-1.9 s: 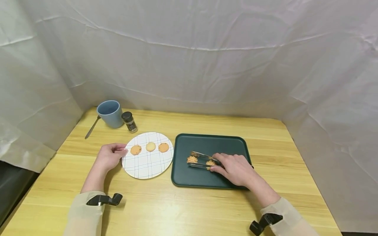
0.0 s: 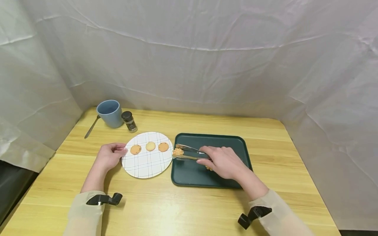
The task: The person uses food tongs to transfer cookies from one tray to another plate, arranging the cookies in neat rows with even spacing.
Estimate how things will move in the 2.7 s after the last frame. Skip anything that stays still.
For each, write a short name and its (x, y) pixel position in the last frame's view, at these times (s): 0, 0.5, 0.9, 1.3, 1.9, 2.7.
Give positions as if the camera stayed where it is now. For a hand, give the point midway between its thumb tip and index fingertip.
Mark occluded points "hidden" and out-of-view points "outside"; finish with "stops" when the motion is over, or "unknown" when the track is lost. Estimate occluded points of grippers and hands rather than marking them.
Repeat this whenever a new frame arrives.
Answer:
metal food tongs: (192, 153) (179, 154) (169, 156) (158, 157) (148, 158) (145, 155)
flower-shaped cookie: (178, 152) (165, 153) (155, 155) (144, 158) (135, 159) (133, 156)
right hand: (199, 157) (187, 158) (177, 157) (165, 158) (154, 157) (152, 156)

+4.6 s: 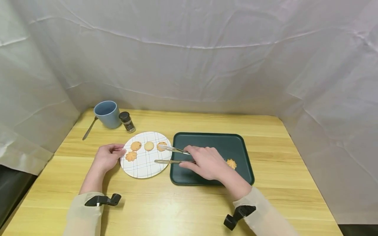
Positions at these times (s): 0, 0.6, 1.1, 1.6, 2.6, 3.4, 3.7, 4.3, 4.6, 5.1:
metal food tongs: (175, 156) (198, 153) (210, 156) (219, 160) (223, 164) (223, 163) (221, 161) (213, 157) (209, 156) (197, 154)
flower-shaped cookie: (209, 163) (209, 163) (209, 163) (209, 163) (209, 161) (209, 160) (208, 157) (199, 155) (195, 153) (183, 153)
right hand: (183, 158) (205, 157) (216, 161) (225, 164) (231, 169) (231, 167) (229, 167) (221, 164) (217, 161) (206, 159)

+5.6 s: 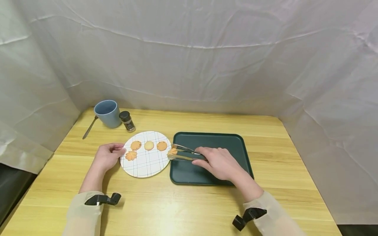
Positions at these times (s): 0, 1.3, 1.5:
metal food tongs: (186, 153) (156, 154) (156, 154)
flower-shaped cookie: (172, 152) (144, 154) (144, 154)
right hand: (195, 158) (164, 156) (164, 156)

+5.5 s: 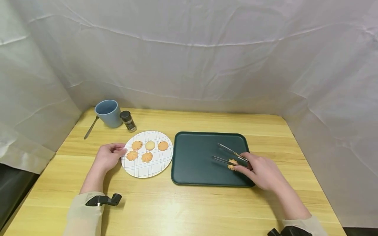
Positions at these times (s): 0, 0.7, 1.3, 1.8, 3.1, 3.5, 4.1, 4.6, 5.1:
metal food tongs: (233, 157) (244, 167) (245, 167) (242, 164) (209, 159) (195, 158) (180, 157) (175, 156) (174, 156)
flower-shaped cookie: (233, 165) (233, 165) (233, 162) (230, 160) (196, 157) (182, 157) (167, 157) (163, 157) (163, 157)
right hand: (237, 163) (252, 173) (253, 172) (250, 171) (216, 163) (203, 161) (188, 159) (181, 158) (180, 157)

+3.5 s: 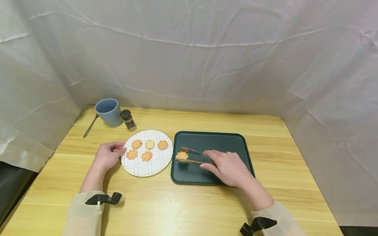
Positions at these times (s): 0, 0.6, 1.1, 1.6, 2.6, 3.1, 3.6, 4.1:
metal food tongs: (195, 157) (180, 156) (175, 155) (174, 155) (175, 153) (194, 148) (221, 142) (247, 142)
flower-shaped cookie: (182, 156) (167, 156) (163, 156) stops
right hand: (203, 160) (188, 158) (181, 157) (180, 156) (182, 155) (200, 150) (225, 148) (252, 148)

